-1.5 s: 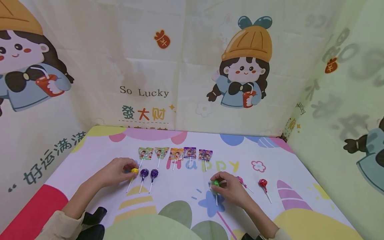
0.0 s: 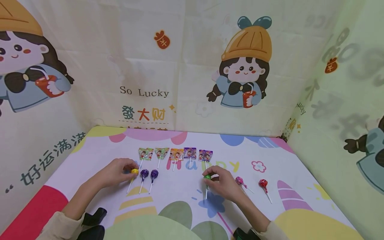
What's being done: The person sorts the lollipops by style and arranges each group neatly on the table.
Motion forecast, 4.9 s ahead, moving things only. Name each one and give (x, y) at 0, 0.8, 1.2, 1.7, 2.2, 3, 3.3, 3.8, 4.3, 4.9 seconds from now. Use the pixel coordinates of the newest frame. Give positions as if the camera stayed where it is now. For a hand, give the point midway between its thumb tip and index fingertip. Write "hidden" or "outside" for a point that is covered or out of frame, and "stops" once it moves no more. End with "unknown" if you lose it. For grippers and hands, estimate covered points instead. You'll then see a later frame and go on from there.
green round lollipop: (208, 179) (198, 176) (192, 174) (183, 172) (176, 172) (169, 172) (168, 172) (165, 174) stops
right hand: (203, 180) (194, 177) (187, 175) (179, 173) (171, 173) (164, 173) (162, 174) (160, 175) (159, 176) (163, 176)

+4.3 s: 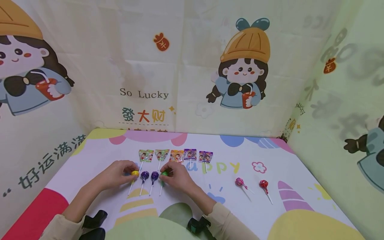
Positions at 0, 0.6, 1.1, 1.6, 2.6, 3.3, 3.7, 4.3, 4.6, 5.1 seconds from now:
right hand: (159, 177) (163, 178) (170, 179) (175, 182) (190, 181) (205, 175) (216, 173) (230, 170) (234, 171) (239, 176)

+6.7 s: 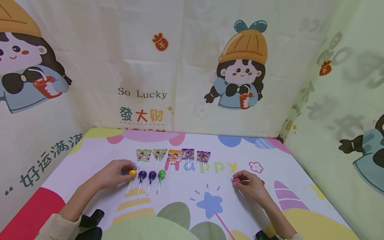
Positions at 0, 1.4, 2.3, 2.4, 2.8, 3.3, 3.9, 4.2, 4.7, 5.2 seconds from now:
pink round lollipop: (237, 181) (226, 174) (218, 174) (217, 174) (212, 174) (206, 174) (198, 173) (194, 173) (187, 173) (180, 174)
right hand: (234, 183) (224, 175) (214, 175) (213, 175) (209, 175) (202, 175) (194, 175) (190, 174) (183, 174) (175, 175)

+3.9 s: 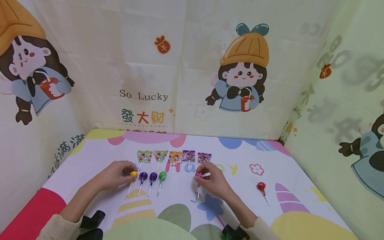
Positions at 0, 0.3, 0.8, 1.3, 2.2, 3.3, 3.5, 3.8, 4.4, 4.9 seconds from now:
pink round lollipop: (199, 175) (195, 175) (188, 175) (181, 175) (173, 177) stops
right hand: (195, 177) (191, 176) (184, 176) (176, 177) (169, 179) (171, 179) (175, 179) (180, 180) (187, 182) (196, 182)

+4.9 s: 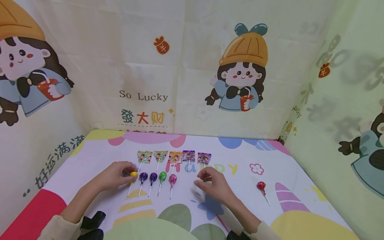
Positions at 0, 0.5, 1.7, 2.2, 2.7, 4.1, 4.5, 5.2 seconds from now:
right hand: (196, 182) (205, 181) (223, 178) (236, 176) (247, 174) (259, 187) stops

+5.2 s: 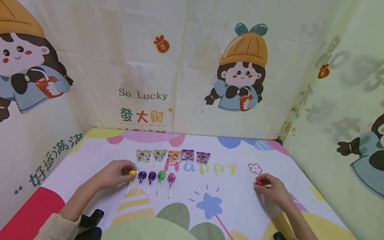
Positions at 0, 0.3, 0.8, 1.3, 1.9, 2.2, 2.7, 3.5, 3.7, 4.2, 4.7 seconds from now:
red round lollipop: (259, 183) (256, 181) (249, 177) (241, 175) (233, 174) (229, 173) (222, 172) (210, 172) (205, 172) (197, 173) (191, 174)
right hand: (257, 186) (253, 183) (247, 181) (238, 177) (231, 176) (226, 175) (219, 174) (206, 174) (201, 174) (193, 176) (186, 176)

